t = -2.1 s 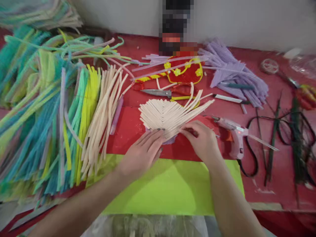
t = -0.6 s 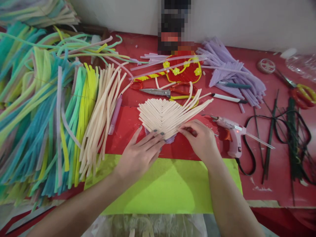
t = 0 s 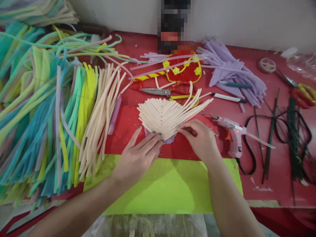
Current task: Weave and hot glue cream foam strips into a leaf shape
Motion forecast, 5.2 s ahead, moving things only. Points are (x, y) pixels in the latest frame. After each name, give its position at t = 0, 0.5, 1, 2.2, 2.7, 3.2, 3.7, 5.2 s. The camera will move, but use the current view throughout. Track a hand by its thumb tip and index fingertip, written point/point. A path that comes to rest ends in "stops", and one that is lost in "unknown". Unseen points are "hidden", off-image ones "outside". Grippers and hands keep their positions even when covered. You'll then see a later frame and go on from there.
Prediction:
right hand: (180, 128)/(180, 131) (180, 128)/(179, 131) (181, 128)/(179, 131) (169, 158)/(169, 139) (169, 156)/(170, 138) (170, 156)/(169, 138) (171, 156)/(169, 138) (169, 155)/(176, 133)

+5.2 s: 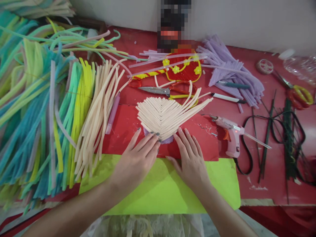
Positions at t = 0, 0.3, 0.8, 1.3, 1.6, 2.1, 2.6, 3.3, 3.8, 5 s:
right hand: (168, 155)/(175, 133) (168, 155)/(175, 133) (168, 155)/(174, 133) (170, 152)/(173, 133) (170, 153)/(173, 134) (170, 153)/(172, 135) (170, 153)/(172, 135) (170, 153)/(171, 135) (168, 155)/(168, 138) (168, 155)/(165, 139)

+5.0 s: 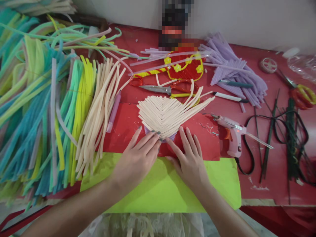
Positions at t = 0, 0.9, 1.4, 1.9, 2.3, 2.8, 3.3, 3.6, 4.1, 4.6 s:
right hand: (169, 154)/(166, 138) (169, 153)/(173, 135) (171, 151)/(171, 135) (171, 150)/(173, 134) (171, 150)/(172, 133) (172, 151)/(173, 133) (171, 152)/(171, 136) (173, 152)/(172, 136) stops

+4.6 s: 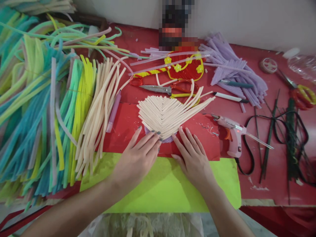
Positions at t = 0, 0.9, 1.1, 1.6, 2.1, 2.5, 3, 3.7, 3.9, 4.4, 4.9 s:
left hand: (156, 151)/(160, 143) (155, 151)/(160, 143) (156, 151)/(160, 143) (156, 150)/(161, 143) (152, 114)/(159, 110) (160, 102)/(164, 98) (189, 117)/(192, 113) (167, 98)/(168, 96) (167, 97)/(167, 96) (184, 78)/(181, 77) (192, 126)/(195, 125)

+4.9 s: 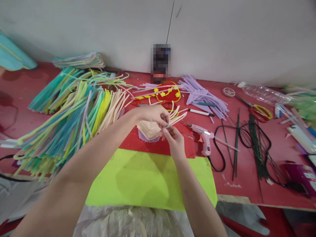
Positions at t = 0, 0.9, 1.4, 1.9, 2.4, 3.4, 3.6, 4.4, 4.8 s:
cream woven pipe-cleaner leaf: (151, 126) (151, 126) (151, 126) (151, 126) (152, 124) (143, 123) (140, 126) (137, 126) (137, 126)
left hand: (166, 127)/(168, 127) (165, 130)/(172, 130) (167, 123)/(175, 121) (151, 114)/(153, 112) (156, 112)/(153, 112) (137, 121)/(135, 119) (134, 127)/(131, 125) (130, 128)/(128, 125) (165, 130)/(167, 130)
right hand: (164, 129)/(163, 127) (168, 128)/(164, 128) (172, 128)/(171, 132) (183, 127)/(173, 136) (163, 131)/(161, 137) (170, 128)/(168, 130) stops

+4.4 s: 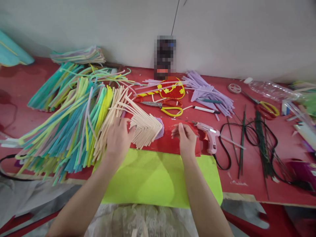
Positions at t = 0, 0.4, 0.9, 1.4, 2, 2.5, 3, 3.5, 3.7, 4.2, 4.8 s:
cream woven pipe-cleaner leaf: (145, 126) (145, 126) (145, 126) (145, 126) (142, 124) (144, 123) (145, 121) (148, 120) stops
pink hot glue gun: (210, 134) (210, 134) (210, 134) (210, 132) (212, 128) (214, 125) (194, 118) (197, 119) (197, 119) (189, 123) (186, 122)
left hand: (134, 126)/(132, 123) (170, 128)/(172, 128) (168, 138)/(169, 140) (163, 144)/(167, 142) (143, 148)/(158, 132) (145, 146)/(159, 131) (156, 133)/(156, 131) (162, 127)/(160, 128) (161, 127)/(159, 129) (158, 126)/(159, 124) (157, 125)/(159, 124)
right hand: (180, 124)/(176, 127) (179, 125)/(174, 129) (199, 125)/(199, 127) (209, 133)/(213, 139) unknown

